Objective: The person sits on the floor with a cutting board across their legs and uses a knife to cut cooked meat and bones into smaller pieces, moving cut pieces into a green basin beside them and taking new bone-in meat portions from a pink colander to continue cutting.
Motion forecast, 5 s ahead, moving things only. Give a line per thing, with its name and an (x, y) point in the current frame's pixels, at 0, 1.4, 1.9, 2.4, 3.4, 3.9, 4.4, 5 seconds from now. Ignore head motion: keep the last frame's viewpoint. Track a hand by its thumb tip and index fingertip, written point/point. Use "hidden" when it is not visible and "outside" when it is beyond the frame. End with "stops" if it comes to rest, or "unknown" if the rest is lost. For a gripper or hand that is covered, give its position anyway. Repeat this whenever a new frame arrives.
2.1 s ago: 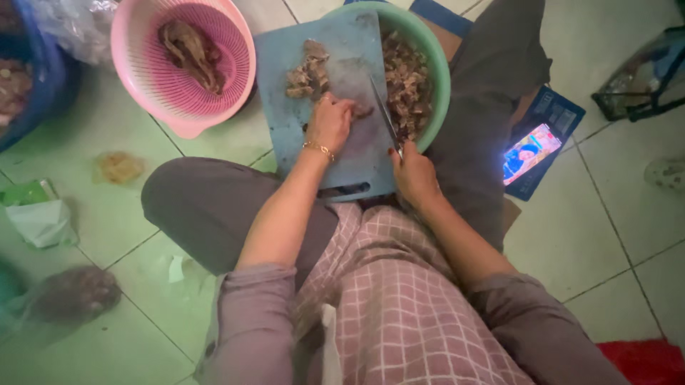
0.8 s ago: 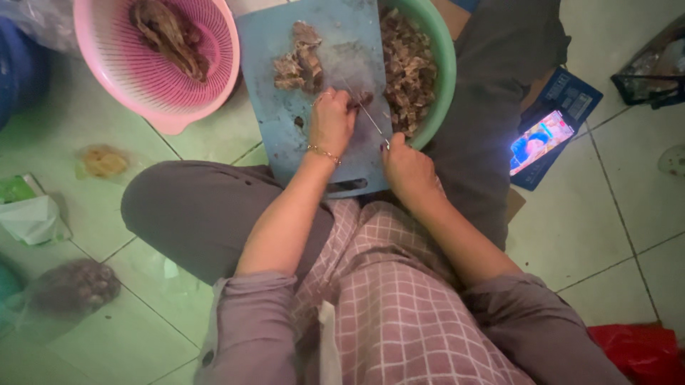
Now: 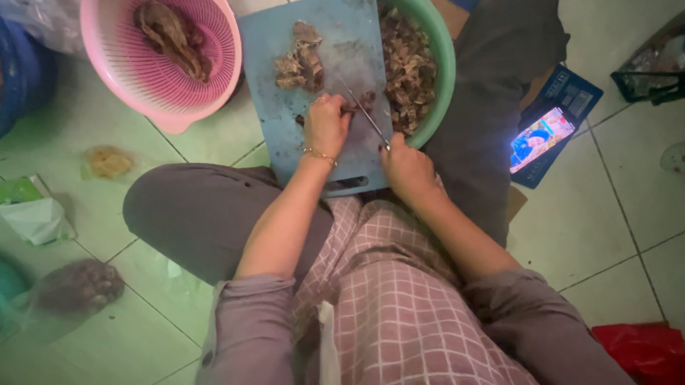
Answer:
kitchen knife: (370, 120) (355, 110) (364, 123) (352, 115) (387, 106) (377, 116) (360, 112) (365, 124)
cooked meat piece: (288, 72) (288, 72) (288, 72) (288, 72) (347, 113) stops
right hand: (383, 150)/(397, 148) (371, 136)/(382, 136) (382, 153)/(395, 151) (373, 142)/(383, 140) (398, 145)/(409, 141) (387, 149)/(401, 148) (384, 140)/(388, 137) (385, 155)/(396, 152)

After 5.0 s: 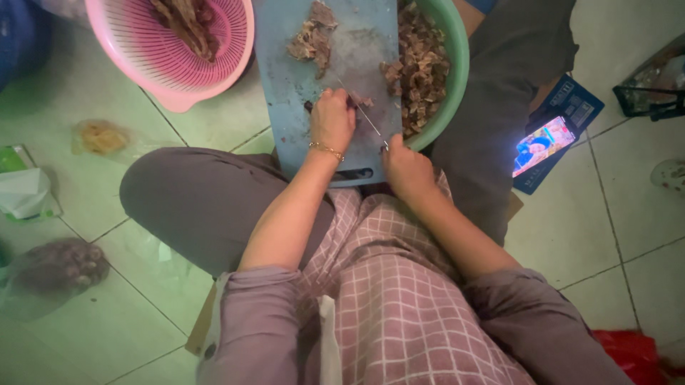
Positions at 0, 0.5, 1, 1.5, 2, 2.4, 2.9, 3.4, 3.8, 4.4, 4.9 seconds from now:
kitchen knife: (367, 119) (366, 114) (363, 115) (362, 111) (367, 115) (381, 102) (372, 122) (353, 107) (367, 118) (362, 120) (356, 115)
cooked meat piece: (352, 103) (348, 98) (345, 98) (341, 98) (318, 85) (343, 96) (345, 106) (344, 109) (324, 94) (337, 104) (338, 106)
left hand: (349, 109)/(345, 101) (345, 103)/(342, 96) (348, 104)/(343, 97) (343, 103)/(340, 94) (323, 92)/(317, 82) (346, 101)/(337, 81) (349, 110)/(346, 103) (349, 115)/(344, 109) (328, 98)/(321, 88) (346, 110)/(339, 103) (343, 109)/(335, 105)
right hand: (385, 152)/(396, 150) (386, 144)/(395, 144) (379, 147)/(392, 146) (383, 144)/(393, 143) (386, 148)/(396, 145) (391, 141)/(404, 140) (385, 151)/(398, 149) (372, 135)/(383, 131) (383, 148)/(394, 147) (380, 151)/(392, 149) (375, 143)/(385, 141)

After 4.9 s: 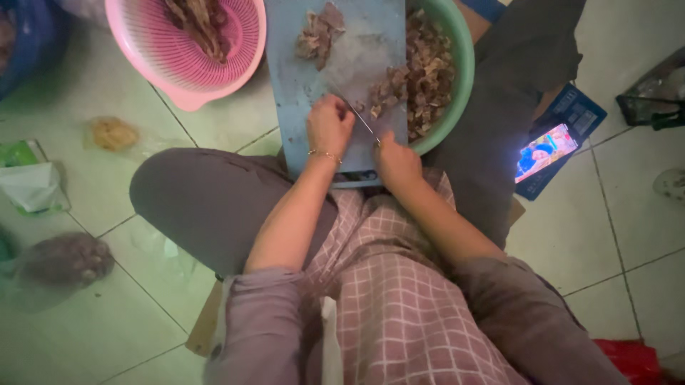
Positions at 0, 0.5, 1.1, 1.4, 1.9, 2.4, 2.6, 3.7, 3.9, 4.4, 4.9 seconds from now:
kitchen knife: (361, 119) (354, 140) (391, 108) (367, 118) (357, 103) (379, 119) (382, 114) (363, 107) (369, 117) (360, 114) (362, 121)
cooked meat piece: (309, 44) (314, 51) (355, 95) (343, 103) (344, 101) (343, 88) (348, 92) (350, 92) (343, 85) (327, 100) (331, 93)
left hand: (348, 112)/(341, 108) (309, 70)/(306, 43) (353, 95)/(348, 81) (347, 101)/(336, 95) (351, 105)/(338, 97) (336, 94)/(329, 73) (351, 99)/(349, 88) (352, 101)/(353, 100) (348, 93)/(345, 91) (333, 104)/(316, 89) (336, 93)/(328, 86)
right hand: (379, 147)/(389, 145) (375, 168)/(386, 167) (399, 147)/(409, 149) (378, 154)/(391, 153) (377, 136)/(383, 134) (390, 154)/(403, 152) (392, 150)/(405, 151) (379, 139)/(387, 137) (387, 150)/(397, 151) (374, 146)/(386, 146) (377, 152)/(390, 150)

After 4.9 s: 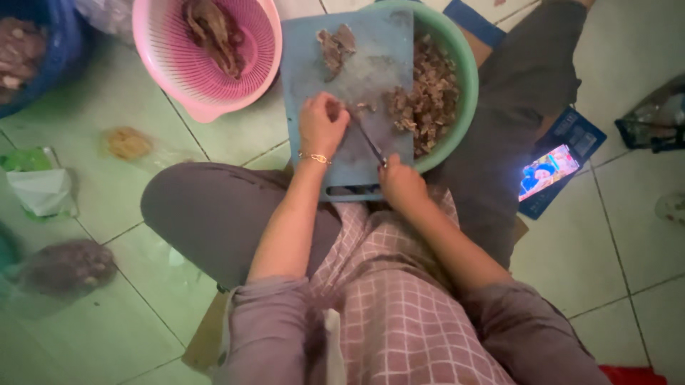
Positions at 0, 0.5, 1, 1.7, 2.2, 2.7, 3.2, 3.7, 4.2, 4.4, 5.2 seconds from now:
kitchen knife: (367, 139) (377, 141) (373, 134) (358, 118) (373, 136) (359, 130) (373, 139) (369, 147) (393, 127) (388, 120) (363, 117)
cooked meat piece: (339, 110) (355, 117) (344, 110) (352, 116) (347, 112) (344, 115) (339, 115) hidden hidden hidden hidden
cooked meat piece: (332, 56) (332, 56) (332, 56) (332, 56) (332, 56) (332, 56) (332, 56) (324, 55) (353, 119) (352, 113) (356, 112)
left hand: (343, 111)/(336, 105) (354, 126)/(351, 117) (347, 116)/(345, 106) (350, 126)/(349, 115) (347, 119)/(342, 113) (345, 122)/(341, 116) (345, 120)/(343, 111) (335, 67)/(307, 52) (346, 114)/(352, 108) (344, 114)/(330, 100) (353, 124)/(348, 111)
right hand: (381, 169)/(394, 167) (390, 170)/(402, 171) (392, 165)/(400, 164) (380, 150)/(386, 149) (388, 169)/(402, 170) (371, 155)/(383, 154) (386, 168)/(396, 170) (375, 169)/(387, 171) (398, 158)/(408, 156) (395, 155)/(406, 156) (382, 147)/(389, 147)

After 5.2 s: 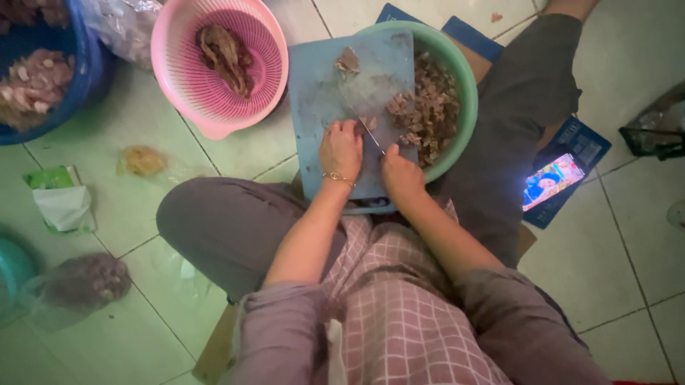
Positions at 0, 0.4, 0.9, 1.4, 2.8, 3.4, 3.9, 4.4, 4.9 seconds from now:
kitchen knife: (368, 130) (379, 142) (380, 149) (371, 141) (387, 141) (364, 139) (389, 143) (381, 157) (373, 160)
cooked meat piece: (361, 126) (362, 131) (361, 134) (361, 133) (355, 133) (357, 135) (354, 133) (359, 137) (346, 133)
left hand: (358, 138)/(354, 125) (360, 139)/(359, 126) (361, 138)/(356, 133) (364, 139)/(356, 131) (357, 134)/(352, 130) (355, 139)/(353, 133) (355, 136)/(350, 132) (362, 142)/(359, 138) (346, 136)/(342, 133)
right hand: (388, 160)/(394, 159) (393, 170)/(402, 168) (394, 180)/(408, 180) (392, 170)/(398, 168) (399, 174)/(412, 173) (378, 160)/(387, 158) (403, 172)/(414, 173) (397, 184)/(409, 182) (392, 186)/(400, 186)

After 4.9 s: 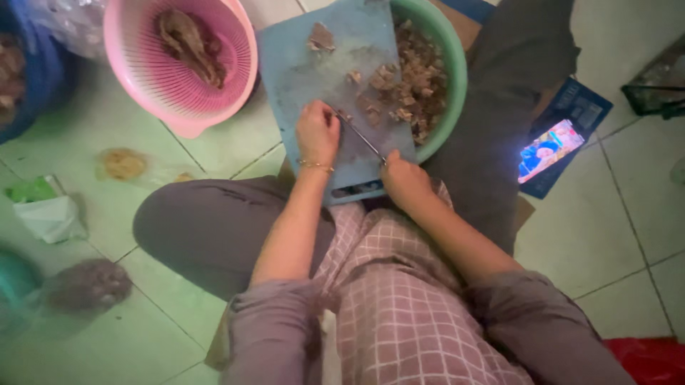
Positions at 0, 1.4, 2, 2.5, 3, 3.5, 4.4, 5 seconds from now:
kitchen knife: (364, 139) (367, 120) (374, 125) (354, 120) (379, 120) (372, 127) (375, 130) (367, 131)
cooked meat piece: (321, 38) (350, 106) (348, 108) (344, 111) (347, 114) (345, 114) (350, 117) (337, 112)
left hand: (334, 116)/(329, 113) (347, 115)/(345, 108) (342, 113)/(339, 105) (340, 117)/(337, 113) (355, 129)/(345, 99) (352, 112)/(345, 106) (352, 118)/(351, 115) (340, 111)/(338, 109)
right hand: (385, 164)/(395, 163) (385, 152)/(397, 151) (390, 153)/(403, 152) (374, 144)/(380, 142) (390, 149)/(401, 148) (387, 158)/(401, 157) (391, 156)/(405, 154) (389, 157)/(399, 157)

